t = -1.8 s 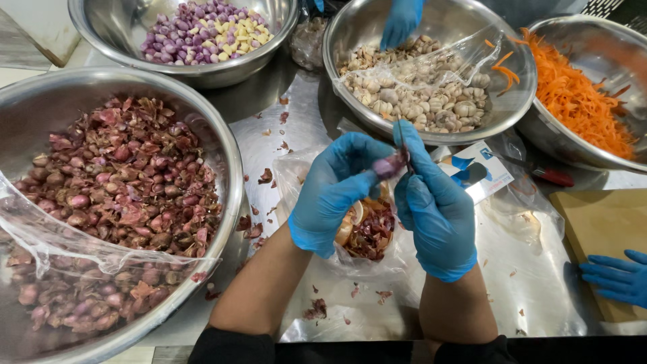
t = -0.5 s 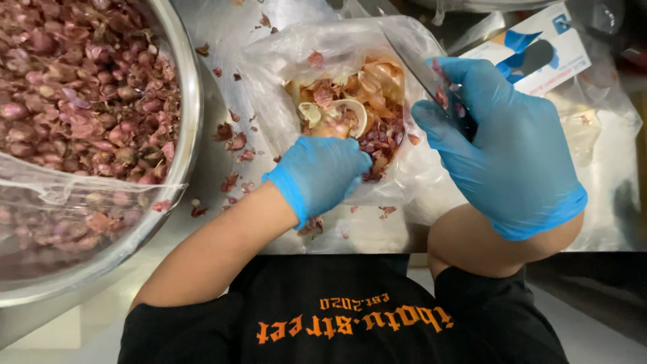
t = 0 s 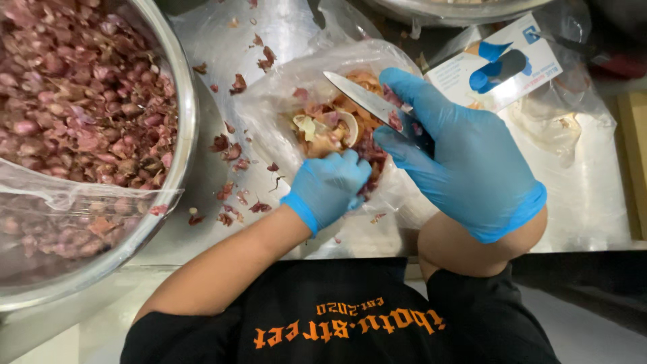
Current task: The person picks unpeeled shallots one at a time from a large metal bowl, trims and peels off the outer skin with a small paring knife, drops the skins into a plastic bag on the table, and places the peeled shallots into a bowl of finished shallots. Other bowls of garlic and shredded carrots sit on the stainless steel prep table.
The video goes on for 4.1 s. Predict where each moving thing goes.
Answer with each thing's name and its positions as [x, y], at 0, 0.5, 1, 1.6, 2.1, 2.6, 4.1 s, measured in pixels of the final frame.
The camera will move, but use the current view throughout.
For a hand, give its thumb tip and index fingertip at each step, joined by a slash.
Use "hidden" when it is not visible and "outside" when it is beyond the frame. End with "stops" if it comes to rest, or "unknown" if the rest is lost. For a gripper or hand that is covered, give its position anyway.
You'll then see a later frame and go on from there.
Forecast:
small paring knife: [389, 113] [442, 90] [432, 57] [502, 41] [423, 80] [474, 66] [373, 55]
small purple shallot: hidden [339, 112] [405, 74] [402, 79] [364, 71] [396, 75] [337, 65]
clear plastic bag of peels: [334, 121] [336, 135] stops
left hand: [359, 196]/[358, 177] [340, 134]/[339, 99] [374, 92]/[390, 68] [376, 116]/[355, 29] [365, 93]/[361, 37] [356, 110]/[350, 99] [330, 75]/[329, 37]
right hand: [385, 144]/[395, 80] [410, 118]/[431, 54] [392, 89]/[402, 48] [414, 80]/[416, 45] [388, 97]/[409, 15] [404, 98]/[400, 32] [389, 69]/outside

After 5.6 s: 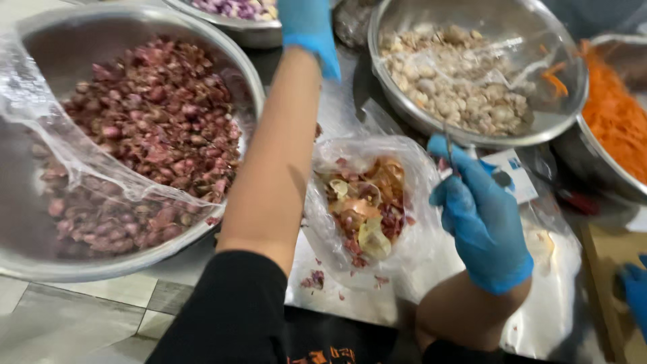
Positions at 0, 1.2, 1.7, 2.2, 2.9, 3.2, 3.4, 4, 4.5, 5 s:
small paring knife: [451, 160] [430, 199] [423, 195] [424, 194] [445, 165] [452, 166] [457, 167] [422, 189] [412, 243] [501, 228]
round reddish shallot: hidden hidden hidden [198, 123] [317, 122] [383, 150] [425, 168] [397, 256] [417, 239] [442, 220]
left hand: outside [226, 179]/[235, 156] [241, 179]/[237, 173] [223, 93]/[224, 103] [313, 118]/[323, 127] [403, 170]/[405, 168] [411, 166]/[381, 154] [315, 300]/[309, 286] [363, 230]/[357, 169] [413, 205]/[427, 204]
right hand: [448, 180]/[438, 148] [407, 216]/[436, 219] [409, 213]/[431, 215] [408, 207]/[420, 207] [408, 173]/[412, 152] [394, 182]/[397, 148] [409, 176]/[420, 160] [420, 212]/[419, 204] [400, 259]/[416, 249] [435, 234]/[463, 212]

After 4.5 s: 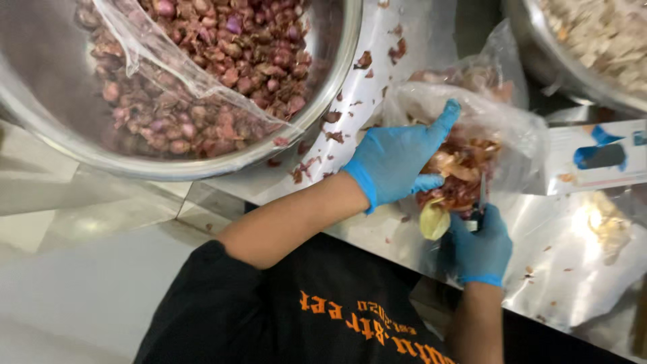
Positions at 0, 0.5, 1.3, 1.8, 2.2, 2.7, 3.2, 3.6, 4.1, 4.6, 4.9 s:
small paring knife: [480, 202] [642, 219] [582, 151] [572, 148] [603, 143] [609, 166] [608, 135] [562, 123] [563, 158] [504, 198] [492, 237]
round reddish shallot: [519, 208] [571, 194] [595, 136] [618, 144] [632, 153] [611, 132] [597, 94] [574, 80] [515, 24] [337, 92] [359, 88]
dark red unpeeled shallot: hidden hidden hidden hidden hidden [527, 122] [508, 100] [501, 98] [431, 63] [358, 116] [324, 141]
left hand: [438, 179]/[454, 104] [540, 168]/[557, 170] [567, 165]/[597, 130] [575, 157]/[616, 136] [577, 165]/[632, 124] [556, 154]/[603, 115] [552, 117]/[587, 71] [548, 105]/[553, 64] [483, 55]/[481, 20] [374, 85]/[371, 18] [306, 113]/[362, 56]
right hand: [460, 216]/[482, 210] [539, 205]/[590, 187] [589, 181]/[595, 127] [564, 178]/[578, 134] [600, 177]/[577, 149] [641, 182]/[589, 140] [600, 173]/[594, 135] [571, 165]/[568, 135] [505, 173]/[532, 153] [481, 207]/[487, 209] [457, 238]/[432, 221]

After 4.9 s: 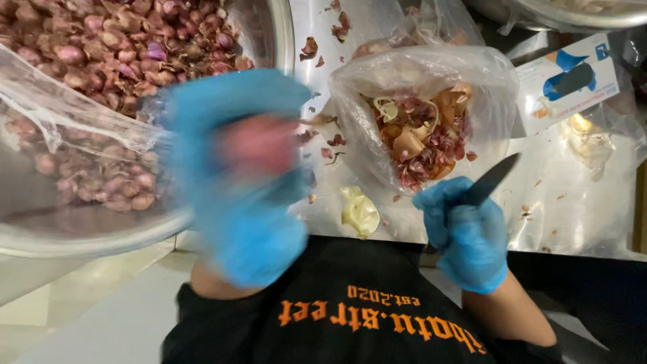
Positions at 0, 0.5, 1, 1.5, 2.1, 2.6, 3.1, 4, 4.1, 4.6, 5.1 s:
small paring knife: [473, 197] [307, 236] [285, 231] [276, 234] [307, 243] [313, 240] [323, 247] [545, 143] [598, 137] [537, 50] [463, 78]
round reddish shallot: [258, 147] [235, 175] [227, 188] [208, 190] [253, 196] [267, 190] [282, 187] [365, 35] outside [492, 41] [469, 36]
dark red unpeeled shallot: [275, 159] [240, 204] [227, 218] [208, 219] [247, 223] hidden hidden hidden hidden [437, 59] hidden
clear plastic bag of peels: [423, 121] [423, 121] [423, 121] [423, 121] [423, 121] [423, 121] [438, 93] [398, 89] stops
pale yellow onion skin: [359, 211] [354, 219] hidden hidden hidden hidden [484, 108] [484, 108] [484, 108] hidden hidden
bunch of red shallot skin scraps: [326, 144] [326, 144] [304, 65] [321, 33] [412, 93] [415, 117] hidden hidden hidden hidden hidden
left hand: [210, 189]/[267, 81] [204, 183]/[254, 165] [196, 196]/[251, 177] [175, 196]/[230, 179] [224, 203]/[273, 185] [237, 200]/[285, 180] [255, 195]/[302, 176] [354, 36]/[379, 27] [406, 1]/outside [489, 68]/[507, 5] [464, 67]/[473, 14]
right hand: [439, 208]/[412, 196] [332, 243]/[334, 179] [279, 118]/[302, 61] [286, 21]/[292, 16] [394, 98]/[396, 98] [425, 106]/[410, 88] [381, 148]/[382, 139] [506, 173]/[480, 153] [549, 155]/[524, 118] [544, 108]/outside [466, 105]/[497, 12]

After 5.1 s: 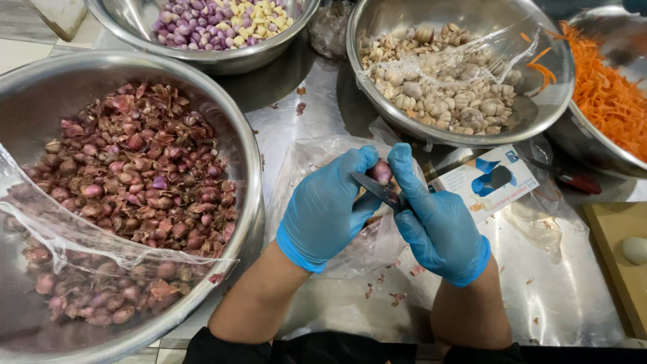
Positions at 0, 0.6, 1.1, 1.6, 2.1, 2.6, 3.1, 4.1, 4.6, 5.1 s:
small paring knife: [389, 196] [391, 175] [392, 175] [415, 185] [401, 173] [391, 171] [414, 168] [415, 173] [402, 191] [380, 194]
round reddish shallot: [379, 172] [375, 160] [383, 159] [386, 154] [387, 150] [375, 156] [367, 151] [391, 180] [384, 172] [374, 178]
dark red unpeeled shallot: hidden hidden hidden [362, 180] [357, 178] [351, 176] hidden hidden [352, 177] [344, 185]
left hand: [383, 191]/[376, 160] [386, 178]/[374, 154] [387, 181]/[375, 142] [386, 171]/[385, 135] [377, 158]/[393, 132] [381, 168]/[383, 144] [365, 166]/[383, 138] [397, 184]/[405, 168] [375, 180]/[377, 160] [376, 195]/[367, 169]
right hand: [398, 215]/[400, 154] [393, 199]/[403, 142] [396, 201]/[407, 146] [430, 194]/[408, 154] [406, 197]/[427, 137] [392, 200]/[401, 143] [420, 194]/[423, 136] [417, 202]/[404, 178] [398, 216]/[405, 154] [397, 221]/[394, 163]

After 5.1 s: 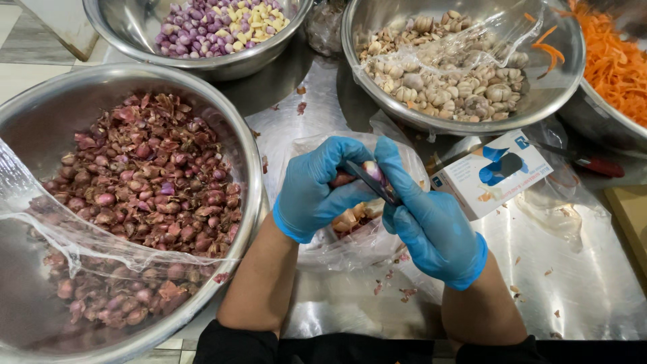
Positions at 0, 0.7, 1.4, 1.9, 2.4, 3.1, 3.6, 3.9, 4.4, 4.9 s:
small paring knife: [378, 187] [401, 192] [395, 190] [390, 189] [388, 182] [381, 181] [392, 159] [396, 159] [418, 157] [387, 167]
round reddish shallot: [372, 171] [375, 169] [377, 176] [368, 173] [368, 175] [370, 162] [370, 149] [373, 151] [374, 152] [382, 146]
dark red unpeeled shallot: [342, 180] [346, 178] [348, 182] [343, 182] [346, 184] [346, 175] [339, 166] [342, 162] hidden hidden
left hand: [375, 189]/[364, 162] [378, 181]/[370, 154] [378, 191]/[368, 161] [377, 190]/[362, 162] [377, 190]/[366, 164] [370, 175]/[364, 146] [355, 157]/[362, 134] [371, 167]/[366, 142] [373, 167]/[389, 142] [378, 163]/[395, 156]
right hand: [396, 214]/[390, 154] [402, 209]/[397, 141] [412, 204]/[409, 137] [408, 212]/[403, 156] [400, 210]/[393, 159] [399, 204]/[393, 151] [402, 191]/[392, 142] [403, 190]/[393, 139] [417, 188]/[427, 126] [398, 192]/[402, 134]

